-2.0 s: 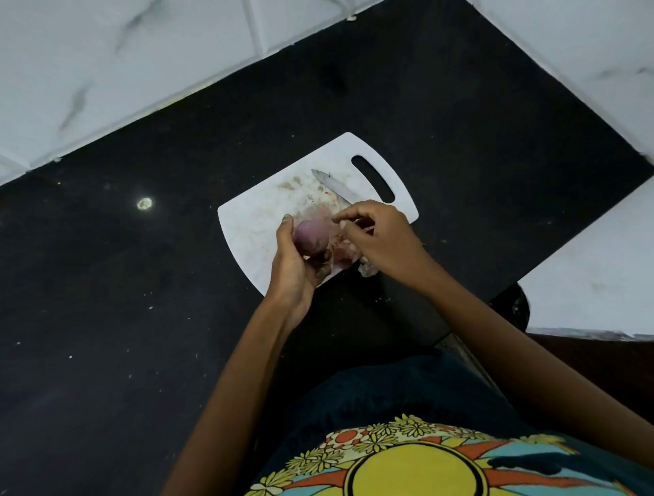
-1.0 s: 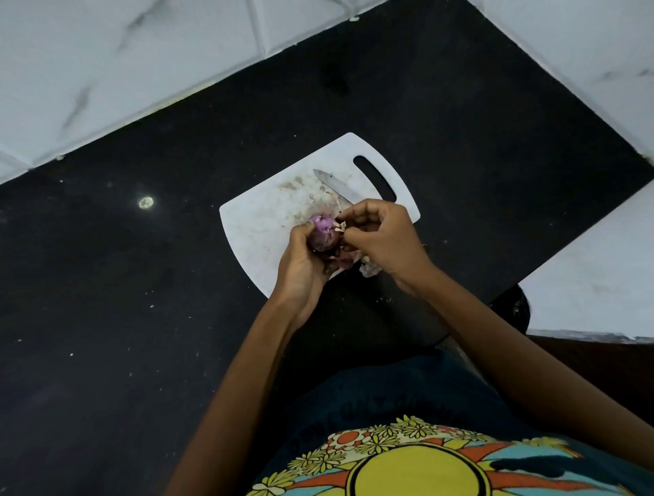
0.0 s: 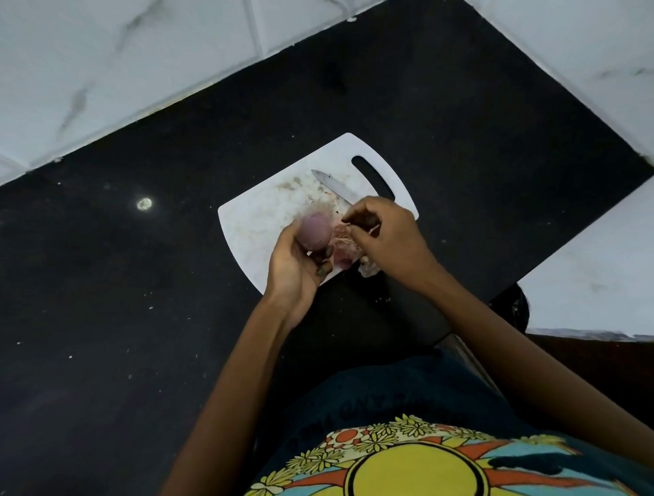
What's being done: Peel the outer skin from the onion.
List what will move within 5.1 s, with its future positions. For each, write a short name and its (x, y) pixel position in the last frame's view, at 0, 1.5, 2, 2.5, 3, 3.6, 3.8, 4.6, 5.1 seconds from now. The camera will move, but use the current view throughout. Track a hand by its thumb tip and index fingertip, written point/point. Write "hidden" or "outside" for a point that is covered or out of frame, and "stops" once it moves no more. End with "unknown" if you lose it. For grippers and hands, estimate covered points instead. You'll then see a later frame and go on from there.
right hand: (347, 225)/(345, 220) (322, 232)/(326, 223) (320, 229)/(327, 220) (345, 236)/(346, 236) (322, 237)/(313, 217) (322, 235)/(328, 226) (316, 227)/(326, 225) (345, 219)/(346, 220) (330, 215)/(328, 213)

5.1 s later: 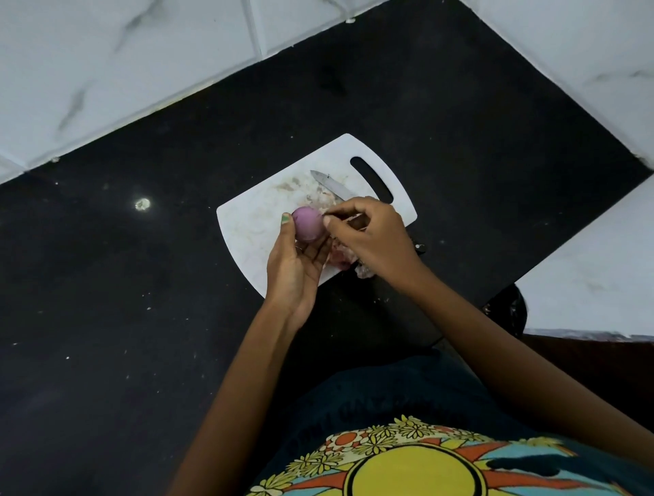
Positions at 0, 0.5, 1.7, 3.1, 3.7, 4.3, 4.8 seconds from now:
small red onion: (308, 224) (313, 225) (312, 226) (312, 243) (310, 239) (307, 242) (303, 243)
left hand: (290, 216)/(321, 219) (299, 218)/(323, 223) (298, 217)/(320, 218) (298, 210)/(332, 213) (287, 208)/(323, 219) (284, 212)/(321, 225) (267, 218)/(316, 232)
right hand: (329, 216)/(326, 213) (316, 228)/(323, 220) (332, 213)/(337, 214) (320, 223)/(328, 225) (348, 215)/(349, 221) (317, 227)/(322, 226) (344, 248)/(323, 210)

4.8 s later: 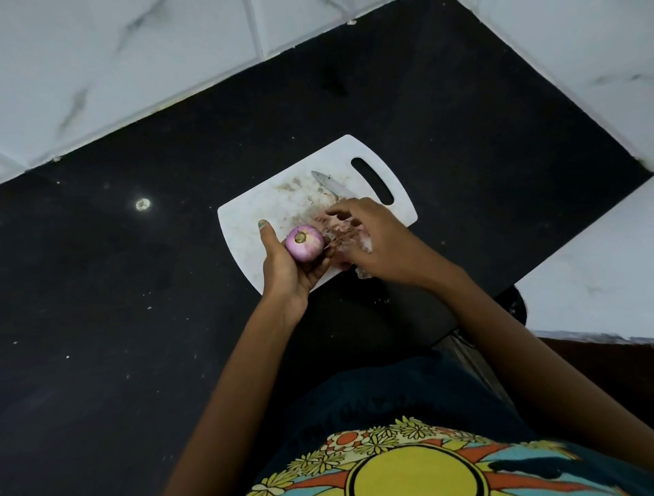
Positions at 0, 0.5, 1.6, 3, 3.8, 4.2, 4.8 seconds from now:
small red onion: (304, 243) (318, 219) (322, 220) (315, 221) (307, 225) (307, 228) (297, 228)
left hand: (268, 218)/(317, 232) (290, 213)/(329, 224) (302, 206)/(319, 224) (297, 207)/(317, 224) (288, 213)/(326, 229) (291, 221)/(324, 222) (279, 221)/(315, 228)
right hand: (344, 249)/(324, 211) (315, 228)/(325, 209) (341, 213)/(335, 211) (324, 228)/(329, 217) (340, 215)/(338, 217) (323, 222)/(317, 198) (329, 251)/(330, 255)

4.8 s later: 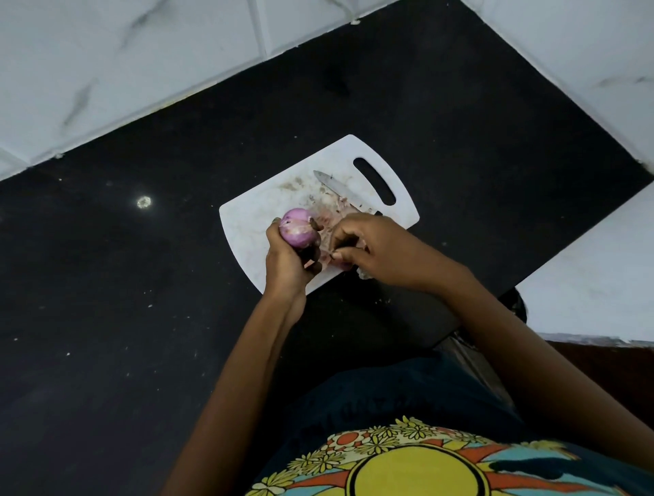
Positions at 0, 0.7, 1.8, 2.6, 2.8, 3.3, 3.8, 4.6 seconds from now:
left hand: (281, 221)/(317, 228) (279, 219)/(316, 221) (279, 219)/(318, 224) (279, 217)/(322, 225) (277, 214)/(323, 223) (276, 213)/(320, 226) (270, 216)/(313, 223) (275, 220)/(296, 231)
right hand: (331, 251)/(332, 255) (314, 230)/(313, 219) (320, 230)/(316, 227) (324, 231)/(328, 223) (307, 239)/(325, 220) (331, 221)/(328, 231) (337, 226)/(341, 224) (323, 227)/(320, 226)

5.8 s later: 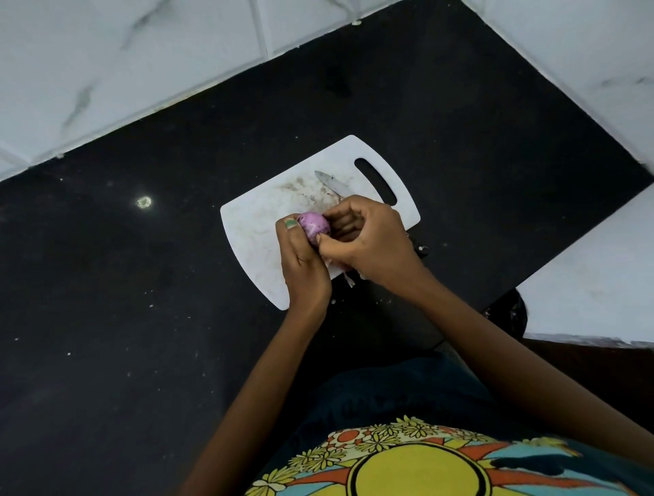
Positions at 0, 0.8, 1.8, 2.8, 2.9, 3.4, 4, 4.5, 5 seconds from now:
left hand: (291, 223)/(312, 229) (278, 221)/(313, 227) (279, 221)/(334, 226) (298, 222)/(338, 242) (297, 220)/(347, 230) (304, 218)/(336, 242) (291, 215)/(340, 228) (304, 207)/(347, 223) (311, 219)/(343, 223)
right hand: (315, 239)/(322, 221) (324, 233)/(323, 224) (336, 228)/(326, 209) (332, 232)/(328, 227) (321, 238)/(324, 228) (346, 212)/(350, 219) (339, 222)/(335, 213) (331, 223)/(330, 215) (346, 214)/(336, 217)

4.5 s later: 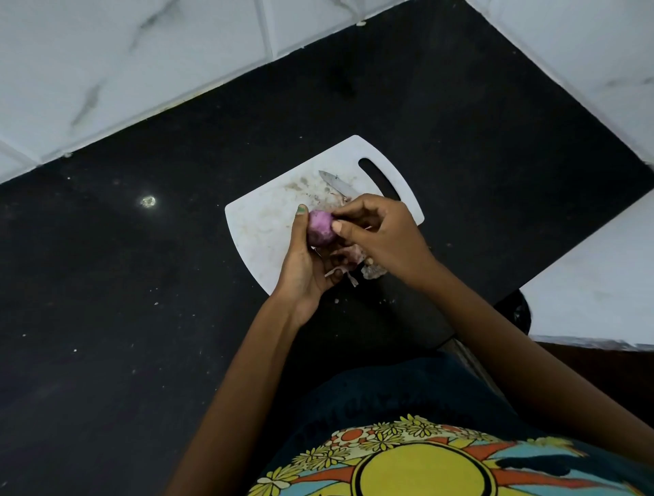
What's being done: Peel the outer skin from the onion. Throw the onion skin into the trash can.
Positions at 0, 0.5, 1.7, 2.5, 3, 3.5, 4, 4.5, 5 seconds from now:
small red onion: (322, 228) (327, 226) (293, 221) (328, 198) (329, 202) (329, 202) (329, 202) (309, 185) (324, 204)
pile of papery onion skins: (353, 256) (353, 256) (353, 256) (343, 251) (335, 249) (337, 259) (340, 271) stops
black-handled knife: (345, 189) (345, 189) (345, 189) (371, 189) (379, 203) stops
left hand: (308, 206)/(351, 222) (315, 218)/(347, 222) (309, 234)/(288, 203) (334, 209)/(320, 183) (322, 208)/(307, 182) (333, 252)/(334, 225) (335, 215)/(317, 178) (318, 196)/(300, 171) (332, 213)/(311, 184)
right hand: (335, 222)/(334, 214) (350, 213)/(340, 216) (354, 214)/(341, 197) (350, 221)/(346, 218) (347, 246)/(345, 240) (344, 251)/(337, 238) (352, 235)/(344, 225) (316, 216)/(318, 188) (350, 229)/(346, 222)

